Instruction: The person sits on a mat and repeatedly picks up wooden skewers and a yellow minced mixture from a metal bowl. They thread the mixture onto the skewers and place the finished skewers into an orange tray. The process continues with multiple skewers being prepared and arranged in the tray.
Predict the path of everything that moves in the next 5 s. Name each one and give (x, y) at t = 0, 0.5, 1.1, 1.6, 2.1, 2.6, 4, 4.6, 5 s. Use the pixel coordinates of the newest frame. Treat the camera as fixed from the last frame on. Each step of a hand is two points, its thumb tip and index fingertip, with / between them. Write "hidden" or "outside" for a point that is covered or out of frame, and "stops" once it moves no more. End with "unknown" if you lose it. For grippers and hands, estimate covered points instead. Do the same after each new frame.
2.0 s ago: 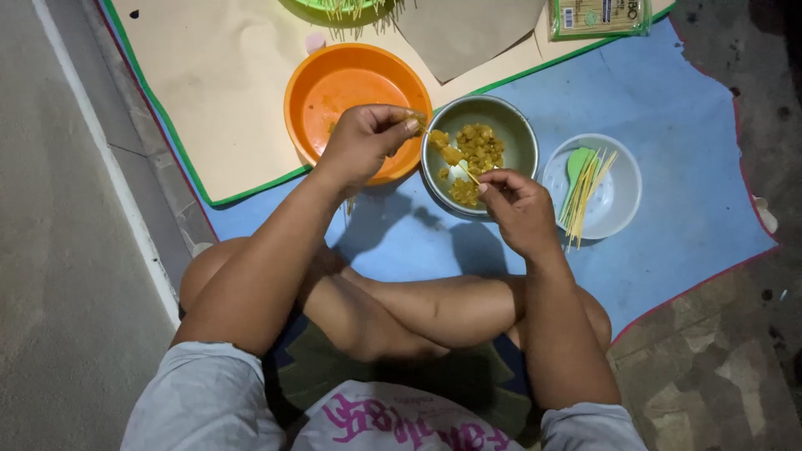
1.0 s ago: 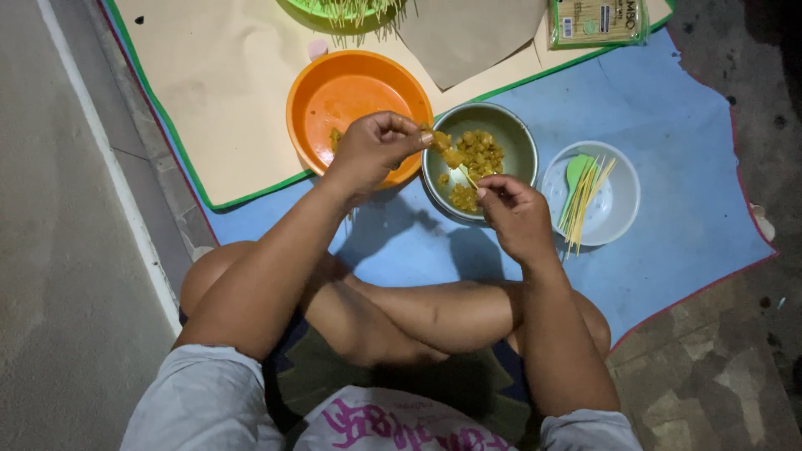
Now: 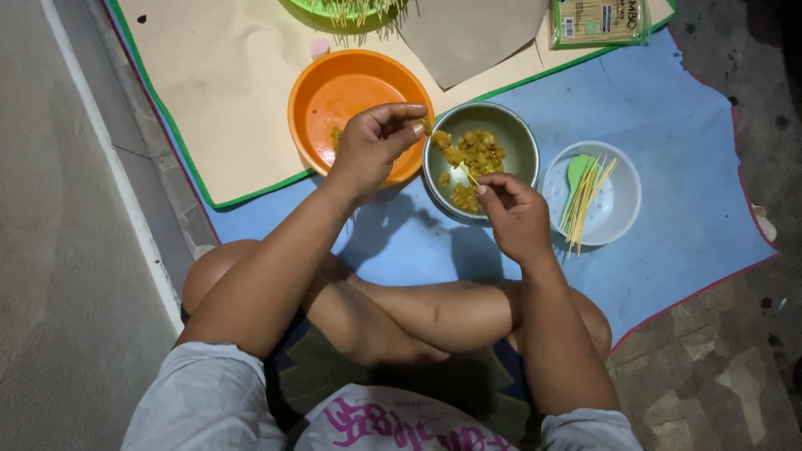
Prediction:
wooden skewer loaded with yellow food: (451, 153) (450, 156) (450, 154) (445, 155) (444, 154) (440, 156) stops
left hand: (426, 129)/(425, 108) (430, 135)/(428, 126) (420, 122)/(424, 128) (418, 121)/(422, 132) (409, 117)/(419, 112) (412, 116)/(415, 114) (426, 136)/(427, 135) (386, 113)/(404, 110) (303, 56)/(310, 63)
right hand: (483, 186)/(478, 181) (481, 191)/(476, 184) (482, 192)/(478, 186) (472, 197)/(468, 189) (471, 196)/(467, 187) (468, 197)/(466, 188) (460, 196)/(456, 186) (459, 196)/(456, 187) (456, 205)/(456, 198)

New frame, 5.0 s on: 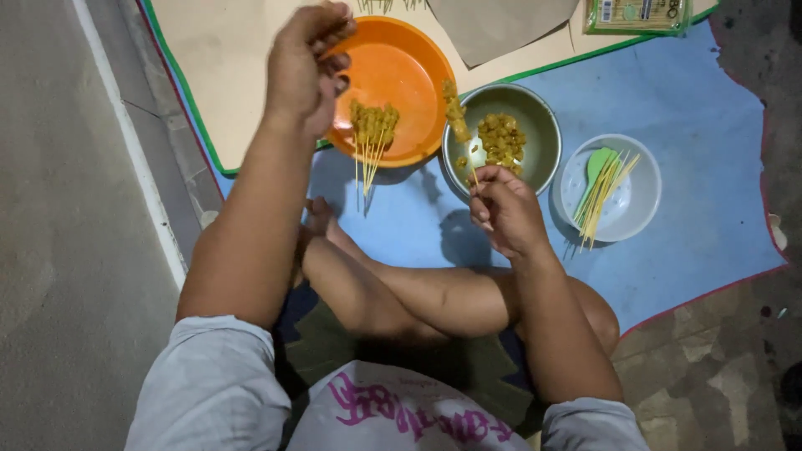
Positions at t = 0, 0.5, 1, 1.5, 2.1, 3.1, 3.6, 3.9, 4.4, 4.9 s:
wooden skewer loaded with yellow food: (462, 134) (426, 149) (405, 149) (394, 153) stops
left hand: (337, 15)/(343, 23) (310, 9)/(325, 5) (316, 11)/(326, 9) (323, 12)/(333, 14) (328, 13)/(336, 12) (371, 46)/(375, 45) (386, 57)/(389, 53) (393, 68)/(397, 59) (390, 66)/(390, 59) (388, 62)/(387, 55)
right hand: (478, 188)/(478, 182) (435, 185)/(432, 177) (404, 174)/(408, 169) (392, 171)/(390, 168) (389, 177)/(386, 174) (548, 161)/(547, 169) (623, 190)/(616, 195) (598, 203)/(604, 215) (593, 201)/(604, 210) (597, 202)/(609, 206)

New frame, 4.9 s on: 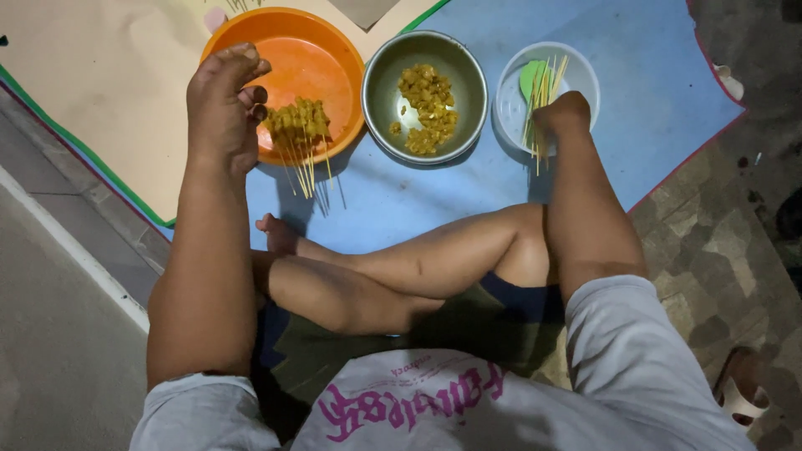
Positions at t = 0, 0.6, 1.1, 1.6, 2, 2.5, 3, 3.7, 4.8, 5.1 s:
thin wooden skewer: hidden (546, 79) (511, 54) (505, 52) (507, 49) (508, 50) (511, 50) (471, 51) (464, 59) (457, 64)
yellow marinated food piece: hidden hidden hidden hidden hidden hidden (435, 62) (343, 92) (400, 103) (385, 86)
left hand: (251, 59)/(251, 52) (268, 67)/(260, 66) (354, 104)/(341, 79) (405, 111)/(409, 90) (418, 95)/(416, 80) (422, 106)/(425, 75) (439, 64)/(434, 55) (326, 75)/(330, 70) (404, 109)/(403, 91) (398, 88)/(391, 76)
right hand: (540, 118)/(553, 118) (548, 87)/(567, 101) (524, 78)/(521, 86) (529, 83)/(518, 74) (530, 80)/(519, 69) (531, 78)/(521, 71) (532, 75)/(523, 68) (510, 87)/(499, 69) (497, 89)/(487, 75) (495, 92)/(481, 77)

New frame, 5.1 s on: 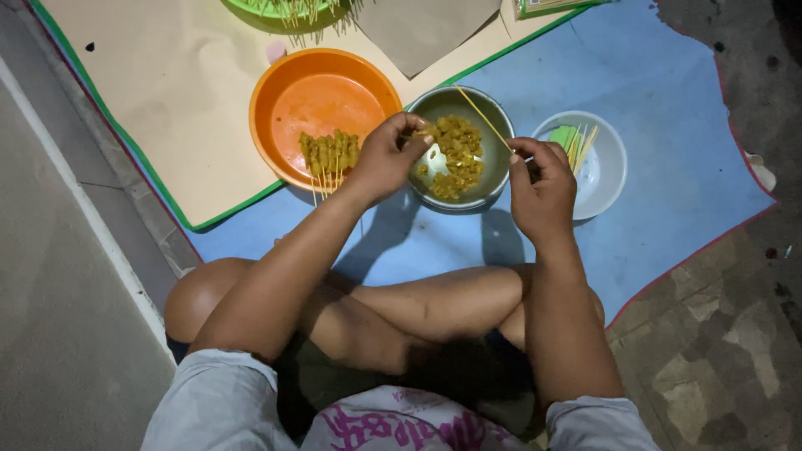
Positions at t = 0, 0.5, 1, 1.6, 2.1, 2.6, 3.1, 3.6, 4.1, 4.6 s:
thin wooden skewer: (491, 127) (455, 136) (435, 145) (429, 150) (425, 150) (422, 160) (421, 152) (418, 139) (420, 144) (423, 144)
yellow marinated food piece: (420, 135) (395, 114) (367, 118) (365, 129) (363, 131) (367, 144) (370, 135) (378, 121) (372, 111) (376, 111)
left hand: (432, 139)/(428, 126) (397, 119)/(398, 104) (366, 120)/(370, 108) (366, 133)/(369, 127) (365, 133)/(368, 131) (371, 144)/(373, 147) (381, 150)/(376, 125) (382, 134)/(376, 120) (374, 121)/(366, 99) (367, 117)/(366, 110)
right hand: (524, 157)/(512, 142) (482, 169)/(478, 156) (476, 165)/(465, 157) (473, 166)/(462, 160) (476, 166)/(464, 161) (477, 172)/(462, 165) (477, 167)/(463, 163) (472, 169)/(466, 160) (468, 169)/(459, 162) (466, 170)/(457, 162)

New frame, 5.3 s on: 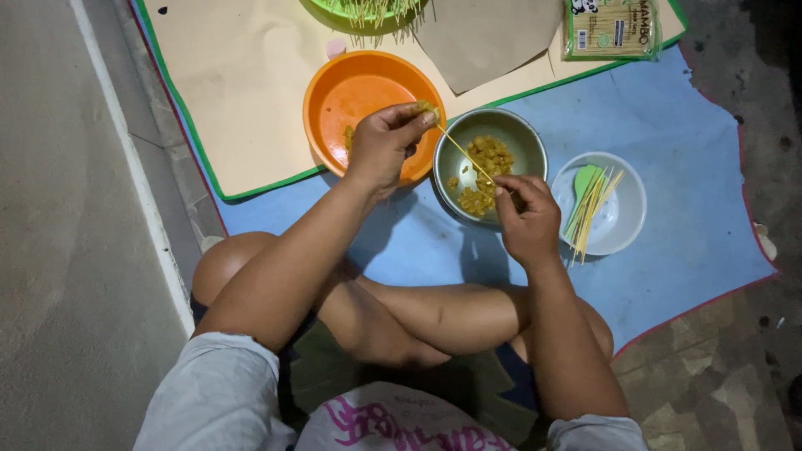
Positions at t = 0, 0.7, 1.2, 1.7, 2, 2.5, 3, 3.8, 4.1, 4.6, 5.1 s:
yellow marinated food piece: (429, 111) (429, 120) (427, 124) (430, 126) (430, 128) (433, 126) (440, 125) (430, 122) (434, 122) (436, 127) (438, 131)
left hand: (436, 116)/(428, 110) (440, 123)/(432, 122) (437, 130)/(431, 127) (439, 132)/(431, 131) (441, 135)/(433, 133) (441, 141)/(432, 111) (419, 109)/(425, 128) (439, 131)/(433, 124) (439, 121)/(433, 119) (442, 128)/(438, 129) (445, 135)/(437, 132)
right hand: (504, 186)/(497, 177) (492, 198)/(484, 191) (491, 193)/(488, 183) (484, 198)/(480, 189) (484, 198)/(482, 187) (484, 195)/(480, 186) (489, 193)/(485, 185) (488, 193)/(484, 185) (486, 195)/(479, 186) (490, 193)/(483, 184) (488, 200)/(484, 192)

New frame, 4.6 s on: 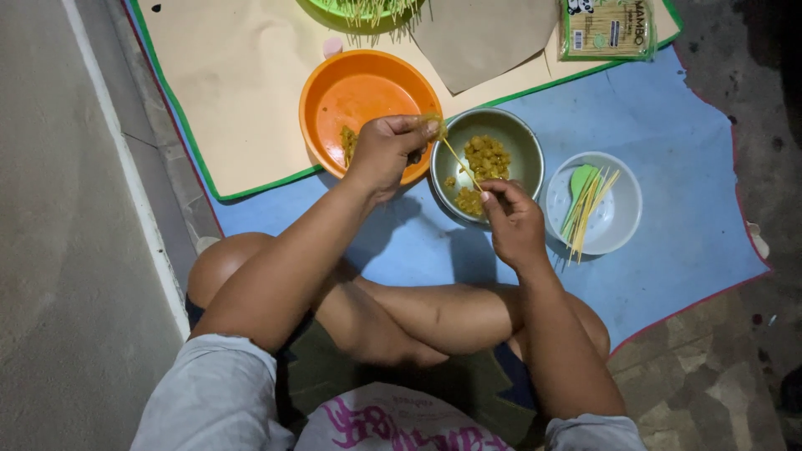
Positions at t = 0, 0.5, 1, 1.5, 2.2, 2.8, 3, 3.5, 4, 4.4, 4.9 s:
left hand: (439, 127)/(436, 128) (443, 134)/(434, 131) (446, 137)/(436, 127) (430, 118)/(432, 123) (431, 121)/(429, 106) (429, 120)/(433, 121) (431, 120)/(434, 120) (436, 124)/(435, 123) (441, 130)/(433, 122) (442, 129)/(438, 131) (448, 142)/(444, 147)
right hand: (488, 192)/(480, 183) (485, 199)/(481, 192) (483, 195)/(479, 184) (481, 196)/(478, 186) (482, 196)/(478, 187) (480, 197)/(476, 188) (479, 198)/(475, 189) (475, 199)/(474, 190) (474, 197)/(468, 188) stops

